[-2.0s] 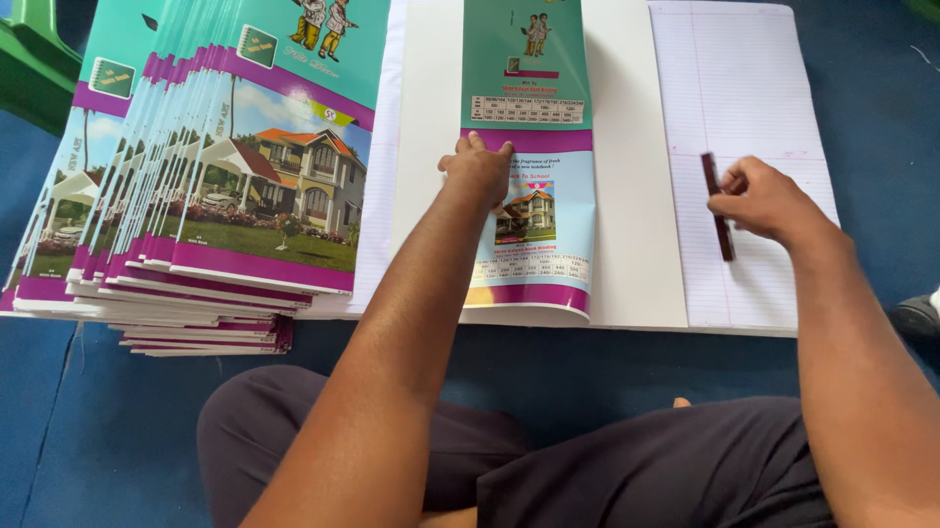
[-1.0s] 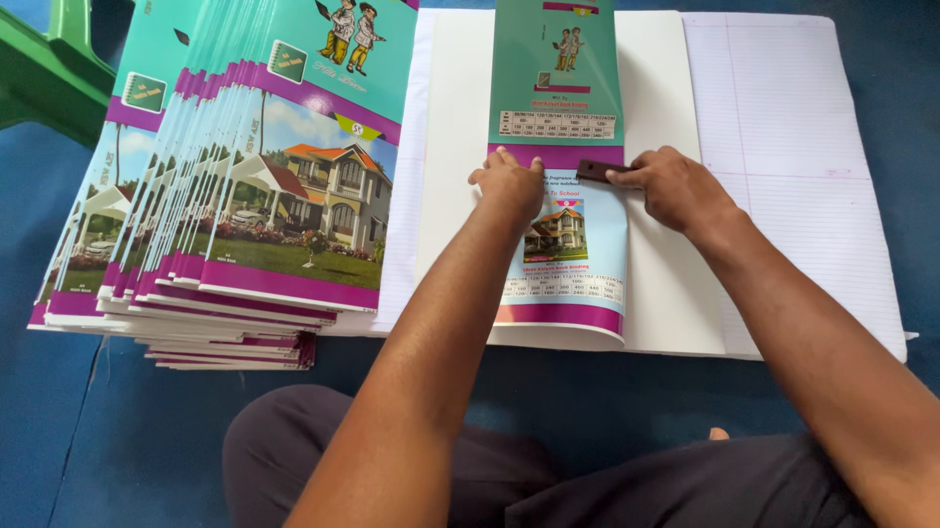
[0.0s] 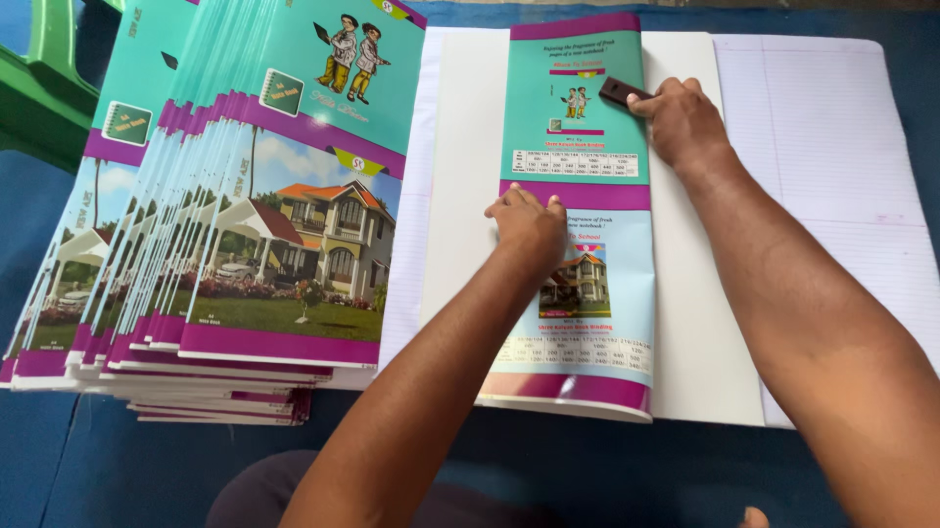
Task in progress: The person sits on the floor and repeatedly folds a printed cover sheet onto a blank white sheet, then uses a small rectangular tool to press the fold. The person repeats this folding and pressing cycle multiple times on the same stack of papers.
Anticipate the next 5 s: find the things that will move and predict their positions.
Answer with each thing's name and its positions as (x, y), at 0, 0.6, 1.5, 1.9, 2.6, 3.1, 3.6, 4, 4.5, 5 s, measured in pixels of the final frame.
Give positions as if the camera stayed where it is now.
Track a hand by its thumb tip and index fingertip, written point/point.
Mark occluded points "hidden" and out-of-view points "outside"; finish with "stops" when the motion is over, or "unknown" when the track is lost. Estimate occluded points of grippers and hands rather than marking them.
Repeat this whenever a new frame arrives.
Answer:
dark brown rectangular pressing tool: (630, 97) (627, 46) (625, 58) (631, 115) (652, 252) (674, 372) (696, 490) outside outside outside
printed notebook cover sheet with white reverse: (576, 197) (577, 204) (576, 203) (574, 196) (568, 186) (565, 182) (563, 180) stops
left hand: (552, 249)/(552, 194) (556, 247)/(553, 200) (549, 261)/(553, 202) (544, 254)/(552, 194) (532, 251)/(535, 179) (526, 241)/(534, 175) (524, 255)/(533, 177) (533, 239)/(525, 200) (534, 240)/(535, 234) (565, 248)/(565, 236)
right hand: (633, 106)/(639, 112) (643, 65)/(638, 65) (653, 100)/(632, 71) (649, 136)/(626, 106) (648, 215)/(611, 185) (643, 277)/(605, 253) (632, 320)/(604, 315) (632, 361)/(601, 351) (642, 372)/(601, 360) (684, 337)/(657, 297)

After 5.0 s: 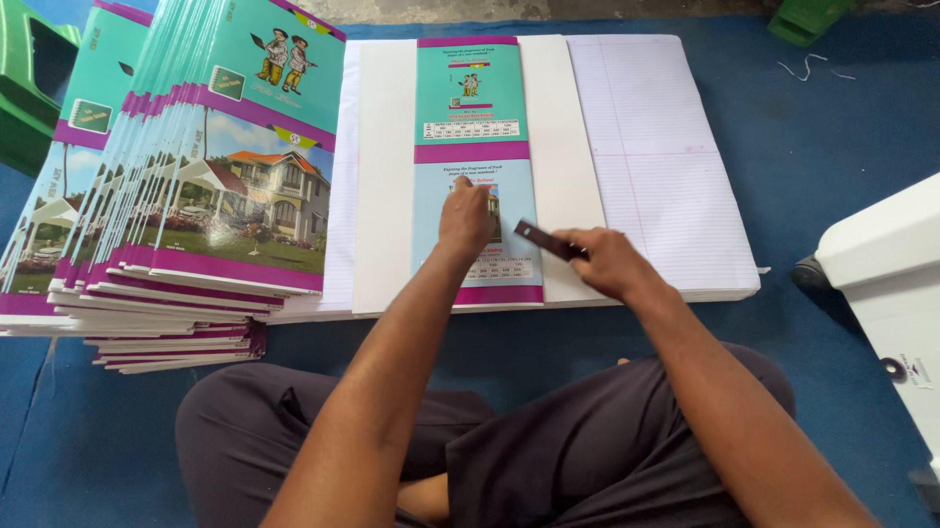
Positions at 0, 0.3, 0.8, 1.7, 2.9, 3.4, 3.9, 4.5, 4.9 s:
dark brown rectangular pressing tool: (551, 242) (608, 206) (635, 215) stops
printed notebook cover sheet with white reverse: (473, 151) (473, 151) (472, 153) (447, 132) (285, 120) (276, 118) stops
printed notebook cover sheet with white reverse: (558, 158) (558, 158) (558, 158) (558, 158) (558, 158) (558, 158) (481, 159) (481, 152) (489, 160)
left hand: (483, 213)/(482, 203) (534, 222)/(513, 208) (539, 239)/(515, 208) (479, 195)/(483, 188) (255, 143)/(260, 125) (226, 167)/(221, 139) (249, 175)/(229, 149) (379, 200)/(367, 214) (389, 219)/(375, 202)
right hand: (580, 264)/(556, 237) (621, 228)/(613, 197) (631, 229)/(632, 208) (565, 234)/(611, 225) (573, 231)/(621, 216) (574, 234)/(619, 219) (600, 214)/(623, 198) (612, 200)/(617, 184) (618, 195)/(617, 178)

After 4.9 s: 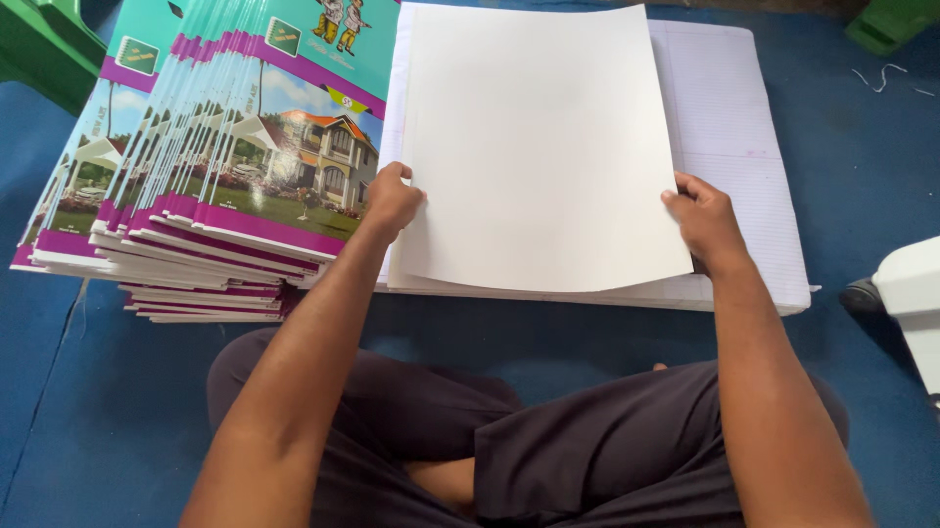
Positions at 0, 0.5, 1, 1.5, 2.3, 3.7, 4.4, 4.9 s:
printed notebook cover sheet with white reverse: (536, 145) (557, 140) (552, 118) (527, 97) (509, 89) (501, 108) (501, 100) (507, 102)
left hand: (421, 196)/(409, 177) (466, 195)/(453, 174) (467, 201)/(458, 190) (478, 192)/(480, 185) (494, 171)/(480, 189) (466, 178)/(461, 170) (499, 195)/(497, 170) (499, 200)/(514, 148)
right hand: (664, 196)/(664, 178) (621, 161)/(641, 132) (536, 198)/(544, 159) (520, 207)/(509, 178) (540, 133)/(556, 92) (527, 153)/(544, 111) (545, 130)/(559, 103) (540, 142)/(563, 95)

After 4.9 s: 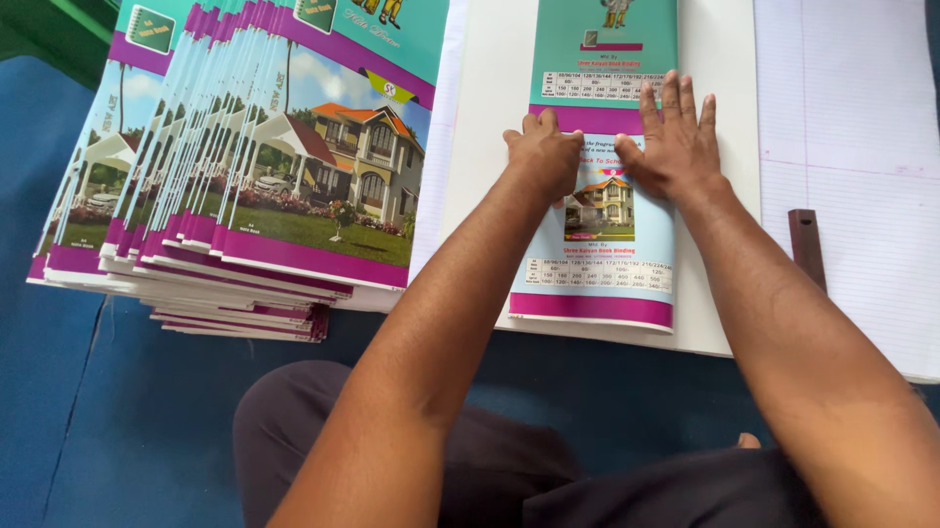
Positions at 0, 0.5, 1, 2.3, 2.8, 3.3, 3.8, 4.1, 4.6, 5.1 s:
dark brown rectangular pressing tool: (808, 255) (808, 255) (808, 255) (804, 251) (674, 163) (655, 164) (656, 101) (660, 68) (667, 20) outside
printed notebook cover sheet with white reverse: (602, 122) (599, 125) (602, 126) (595, 122) (597, 122) (599, 124) (599, 129) (601, 133) (602, 137) (603, 143)
left hand: (556, 200)/(579, 138) (554, 204)/(578, 137) (559, 189)/(577, 134) (564, 183)/(571, 131) (564, 186)/(572, 132) (569, 187)/(569, 137) (571, 178)/(570, 138) (578, 176)/(570, 143) (583, 199)/(575, 150) (583, 210)/(573, 160)
right hand: (613, 135)/(646, 76) (614, 139)/(651, 86) (640, 120)/(648, 89) (787, 247)/(796, 216) (688, 179)/(661, 154) (673, 171)/(642, 170) (667, 116)/(648, 113) (661, 85)/(654, 88) (664, 33)/(669, 43) (670, 9)/(674, 18)

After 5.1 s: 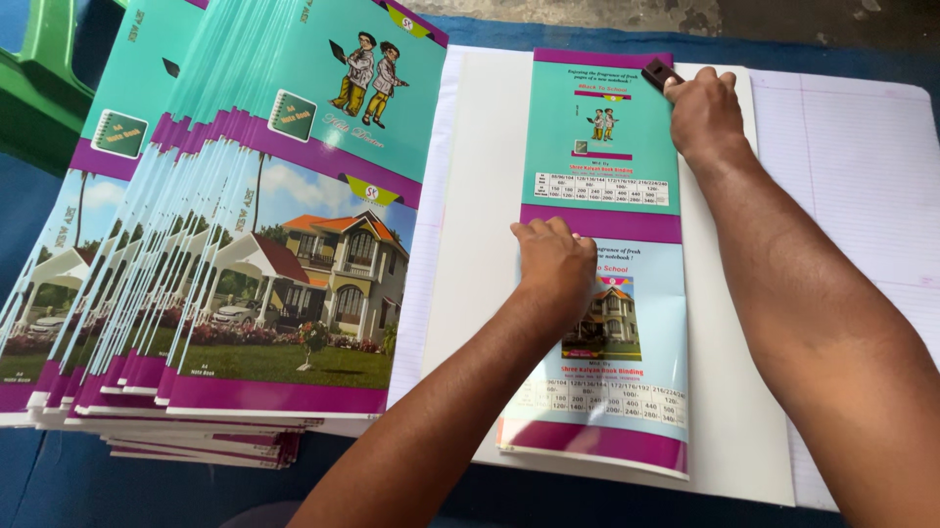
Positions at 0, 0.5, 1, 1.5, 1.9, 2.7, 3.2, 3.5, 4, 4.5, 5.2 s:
dark brown rectangular pressing tool: (665, 79) (669, 64) (661, 110) (661, 167) (657, 219) (652, 333) (650, 391) (646, 421) (650, 443) (756, 359) (839, 350)
printed notebook cover sheet with white reverse: (602, 226) (604, 229) (601, 222) (597, 214) (591, 206) (587, 199) (587, 197) (587, 194) (588, 194) (588, 200) (589, 202)
left hand: (583, 295)/(570, 241) (584, 297)/(570, 251) (569, 259)/(562, 241) (566, 236)/(557, 231) (545, 241)/(553, 228) (547, 253)/(545, 236) (534, 252)/(540, 218) (541, 252)/(536, 215) (541, 261)/(540, 249) (645, 300)/(602, 266) (656, 323)/(631, 257)
right hand: (665, 89)/(669, 95) (676, 75)/(669, 70) (682, 128)/(663, 94) (676, 179)/(654, 149) (678, 239)/(645, 199) (688, 335)/(639, 299) (688, 385)/(633, 353) (683, 404)/(634, 383) (683, 418)/(643, 389) (767, 368)/(752, 308) (807, 352)/(820, 324)

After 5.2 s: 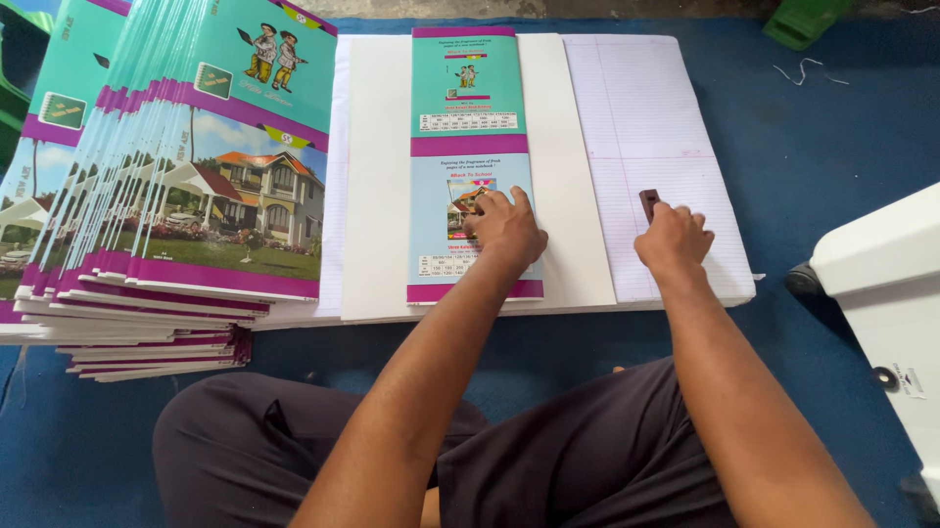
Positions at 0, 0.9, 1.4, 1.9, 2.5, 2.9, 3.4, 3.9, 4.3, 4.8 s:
printed notebook cover sheet with white reverse: (470, 145) (466, 131) (432, 107) (348, 101) (280, 104) (266, 112) stops
printed notebook cover sheet with white reverse: (558, 154) (558, 154) (558, 154) (558, 154) (558, 154) (558, 154) (558, 154) (558, 154) (453, 165) (456, 165)
left hand: (538, 232)/(512, 187) (525, 191)/(527, 193) (441, 153)/(446, 152) (329, 130)/(335, 108) (230, 137)/(240, 111) (208, 164)/(210, 138) (225, 188)/(200, 164) (375, 224)/(338, 201) (401, 241)/(361, 226) (401, 233)/(352, 215)
right hand: (651, 239)/(658, 219) (574, 239)/(607, 226) (577, 235)/(611, 219) (581, 233)/(614, 217) (583, 233)/(616, 218) (585, 236)/(613, 216) (580, 236)/(622, 212) (579, 237)/(613, 214) (583, 222)/(617, 209) (596, 209)/(607, 183)

